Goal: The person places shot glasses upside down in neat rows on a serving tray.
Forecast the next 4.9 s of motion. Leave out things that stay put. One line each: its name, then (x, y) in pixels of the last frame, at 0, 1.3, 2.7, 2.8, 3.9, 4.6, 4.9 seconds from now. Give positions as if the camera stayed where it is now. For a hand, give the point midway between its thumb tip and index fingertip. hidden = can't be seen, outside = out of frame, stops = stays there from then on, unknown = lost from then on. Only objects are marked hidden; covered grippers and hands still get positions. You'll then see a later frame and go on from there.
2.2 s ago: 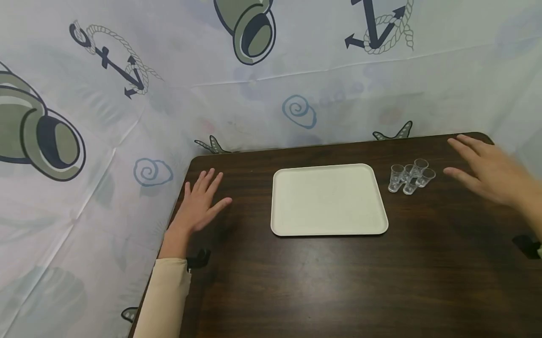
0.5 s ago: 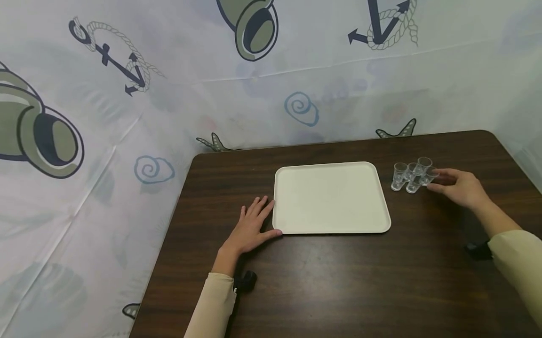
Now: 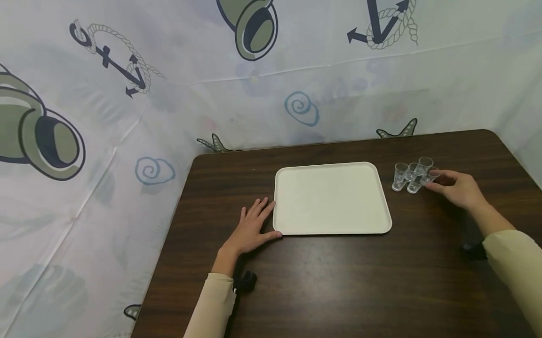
clear shot glass: (429, 177) (428, 137) (292, 176) (291, 177) (287, 175) stops
right hand: (420, 177) (418, 144) (283, 174) (282, 174) (287, 169) (343, 161) (404, 149)

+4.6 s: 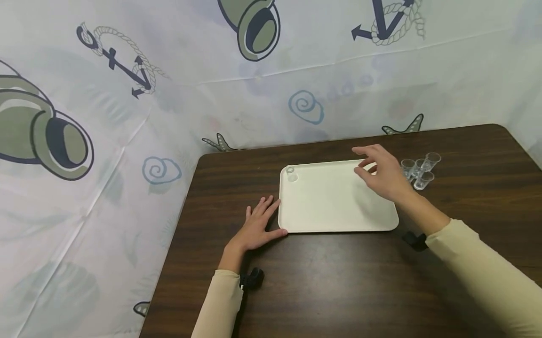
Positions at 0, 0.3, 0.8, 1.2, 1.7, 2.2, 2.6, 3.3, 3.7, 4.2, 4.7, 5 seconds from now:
clear shot glass: (431, 161) (431, 161) (431, 161) (430, 163) (429, 165) (434, 167) (439, 167) (447, 165) (452, 145) (395, 136) (340, 165) (328, 175)
right hand: (347, 160) (410, 148) (435, 164) (425, 163) (421, 166) (424, 169) (428, 169) (437, 166) (446, 146) (389, 135) (332, 162) (319, 169)

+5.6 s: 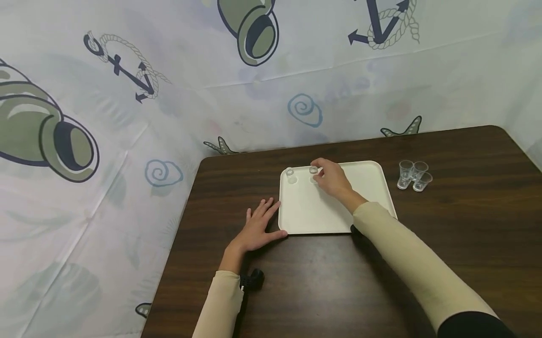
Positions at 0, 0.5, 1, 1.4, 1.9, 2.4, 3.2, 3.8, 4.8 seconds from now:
clear shot glass: (418, 170) (418, 170) (418, 170) (418, 170) (418, 170) (418, 170) (419, 171) (420, 173) (441, 166)
right hand: (306, 170) (303, 170) (303, 167) (306, 160) (343, 137) (414, 131) (412, 168) (409, 171) (429, 166)

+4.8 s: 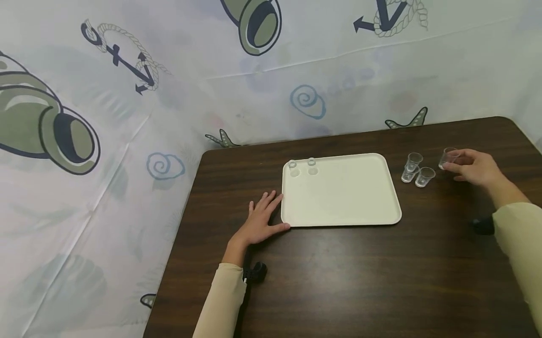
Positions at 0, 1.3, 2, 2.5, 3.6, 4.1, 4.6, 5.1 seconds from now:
clear shot glass: (447, 159) (376, 142) (337, 166) (332, 165) stops
right hand: (435, 159) (373, 134) (327, 159) (323, 160) (331, 151) (379, 149) (423, 162) (414, 179)

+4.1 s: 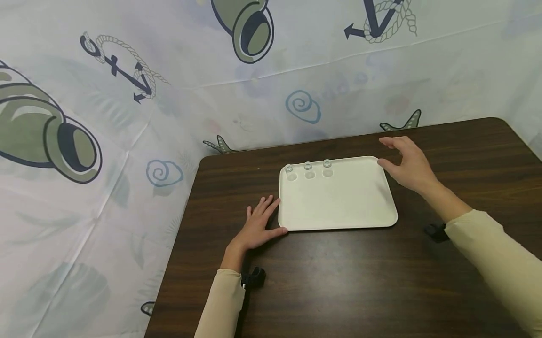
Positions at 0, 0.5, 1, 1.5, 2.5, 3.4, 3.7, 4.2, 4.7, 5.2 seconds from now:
clear shot glass: (419, 179) (419, 179) (420, 178) (420, 178) (434, 173) (382, 153) (360, 159) (348, 164) stops
right hand: (372, 151) (416, 164) (408, 180) (407, 181) (421, 175) (375, 154) (352, 158) (340, 160) stops

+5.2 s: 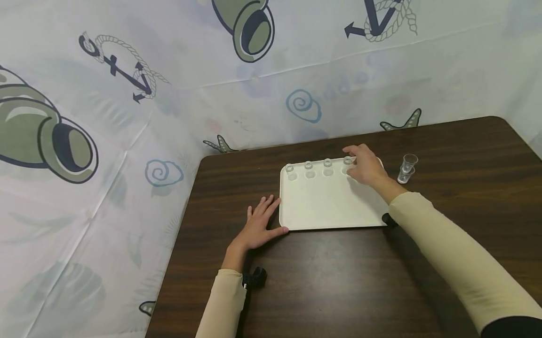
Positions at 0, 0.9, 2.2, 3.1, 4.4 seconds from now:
clear shot glass: (408, 163) (408, 163) (409, 164) (409, 163) (389, 139)
right hand: (340, 160) (387, 132) (402, 166) (399, 164) (383, 140)

